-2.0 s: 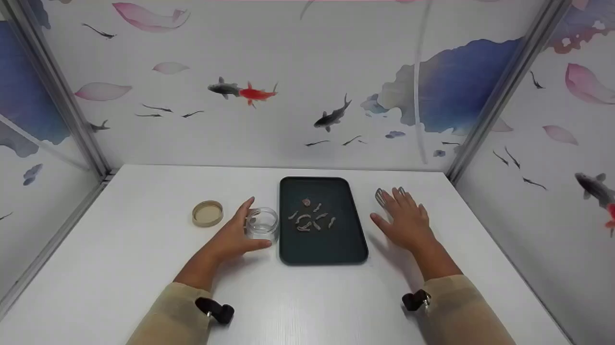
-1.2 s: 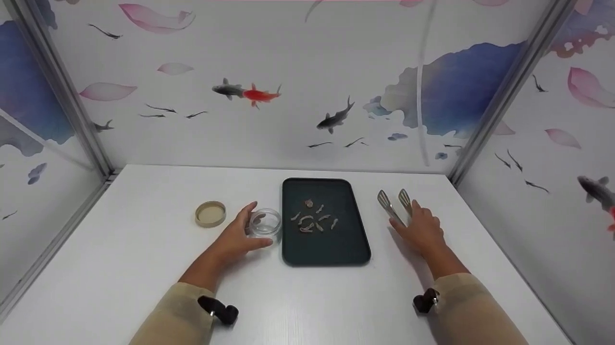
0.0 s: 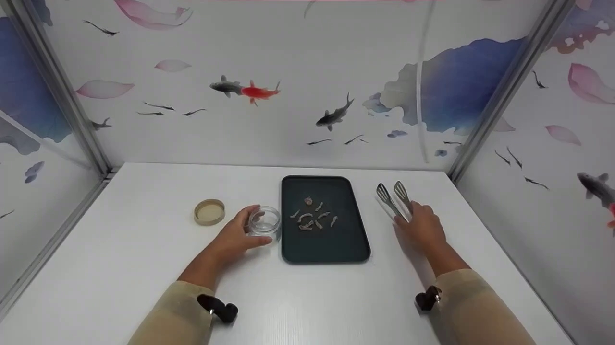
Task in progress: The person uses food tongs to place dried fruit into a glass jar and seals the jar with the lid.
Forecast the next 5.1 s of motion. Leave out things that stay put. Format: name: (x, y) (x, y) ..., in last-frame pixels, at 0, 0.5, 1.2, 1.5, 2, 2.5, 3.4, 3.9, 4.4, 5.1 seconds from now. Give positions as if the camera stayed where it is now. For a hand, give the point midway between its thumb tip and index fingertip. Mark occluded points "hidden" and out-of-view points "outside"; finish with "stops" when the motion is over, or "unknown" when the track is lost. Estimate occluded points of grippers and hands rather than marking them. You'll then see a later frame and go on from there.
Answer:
metal food tongs: (396, 204) (380, 207) (359, 216) (354, 223) (352, 226) (354, 226) (332, 211) (310, 207) (293, 213) (287, 217)
dried fruit strip: (333, 221) (333, 221) (333, 221) (333, 220) (332, 218) (331, 216) (309, 201) (284, 198) (265, 203) hidden
right hand: (407, 211) (392, 213) (372, 222) (369, 229) (366, 232) (367, 236) (346, 221) (324, 217) (307, 222) (302, 225)

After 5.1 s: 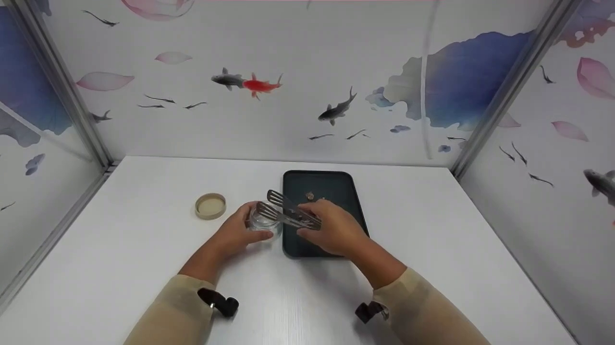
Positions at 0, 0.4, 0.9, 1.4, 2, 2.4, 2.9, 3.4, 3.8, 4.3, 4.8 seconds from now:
metal food tongs: (288, 212) (288, 210) (304, 208) (320, 209) (336, 213) (342, 210) (341, 212) (342, 213) (344, 213) (344, 212) (335, 204)
dried fruit strip: hidden hidden hidden hidden hidden hidden hidden hidden (320, 208) (322, 205) (313, 195)
right hand: (303, 219) (303, 217) (318, 215) (334, 217) (350, 221) (355, 218) (355, 219) (356, 221) (357, 224) (357, 223) (347, 216)

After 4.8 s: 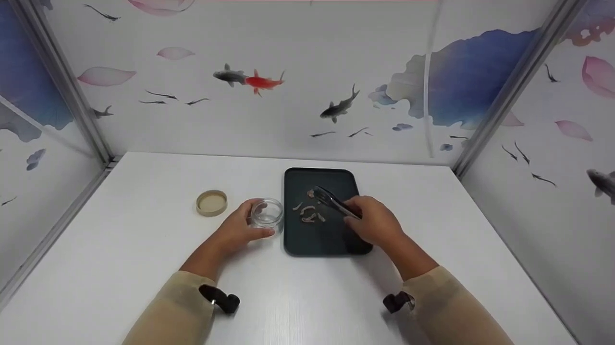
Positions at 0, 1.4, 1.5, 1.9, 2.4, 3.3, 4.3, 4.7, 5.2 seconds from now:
metal food tongs: (336, 202) (291, 203) (290, 203) (287, 205) (288, 203) (316, 207) (341, 219) stops
dried fruit strip: (314, 193) (268, 193) (267, 193) (264, 195) hidden hidden hidden hidden hidden
right hand: (349, 214) (305, 214) (303, 215) (301, 216) (303, 211) (330, 216) (355, 228) stops

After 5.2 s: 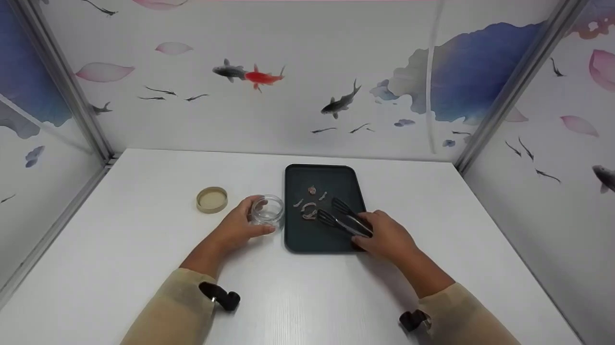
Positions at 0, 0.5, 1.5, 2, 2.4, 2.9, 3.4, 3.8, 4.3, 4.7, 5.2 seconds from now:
metal food tongs: (345, 219) (347, 218) (341, 210) (326, 204) (311, 201) (296, 205) (293, 206) (291, 207) (301, 201) (314, 201) (323, 207)
dried fruit strip: hidden (322, 211) (316, 198) (300, 193) (284, 190) (268, 195) (265, 197) hidden hidden hidden hidden
right hand: (360, 227) (361, 228) (354, 221) (340, 214) (325, 211) (310, 215) (307, 217) (306, 216) (315, 209) (328, 209) (338, 215)

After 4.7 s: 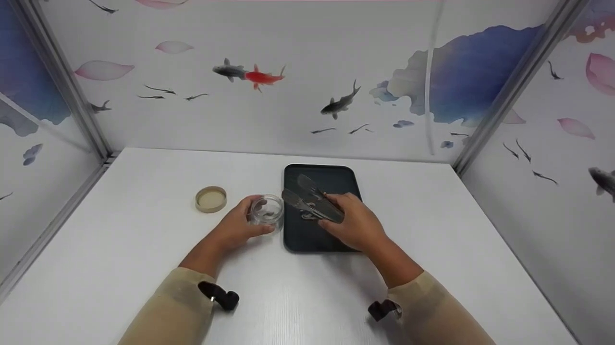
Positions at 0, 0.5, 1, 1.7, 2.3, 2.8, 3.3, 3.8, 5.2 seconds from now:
metal food tongs: (313, 201) (322, 207) (325, 214) (327, 220) (329, 223) (331, 219) (329, 209) (324, 204) (293, 207)
curved dried fruit strip: (307, 217) (307, 217) hidden hidden (304, 211) (303, 205) (302, 197) (296, 189) (262, 194)
right hand: (327, 209) (337, 215) (341, 223) (341, 230) (342, 232) (343, 229) (343, 221) (338, 215) (307, 218)

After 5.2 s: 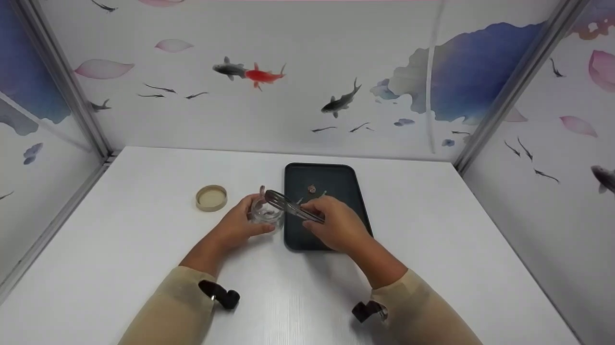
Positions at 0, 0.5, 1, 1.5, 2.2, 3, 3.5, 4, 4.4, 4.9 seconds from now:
metal food tongs: (293, 206) (291, 205) (304, 200) (321, 198) (337, 197) (342, 199) (342, 199) (342, 196) (330, 193) (313, 194)
dried fruit strip: (324, 193) hidden hidden hidden hidden (323, 189) (324, 189) (323, 184) (308, 182) (287, 182)
right hand: (307, 217) (306, 214) (319, 208) (335, 206) (354, 205) (355, 208) (355, 209) (354, 206) (343, 204) (327, 207)

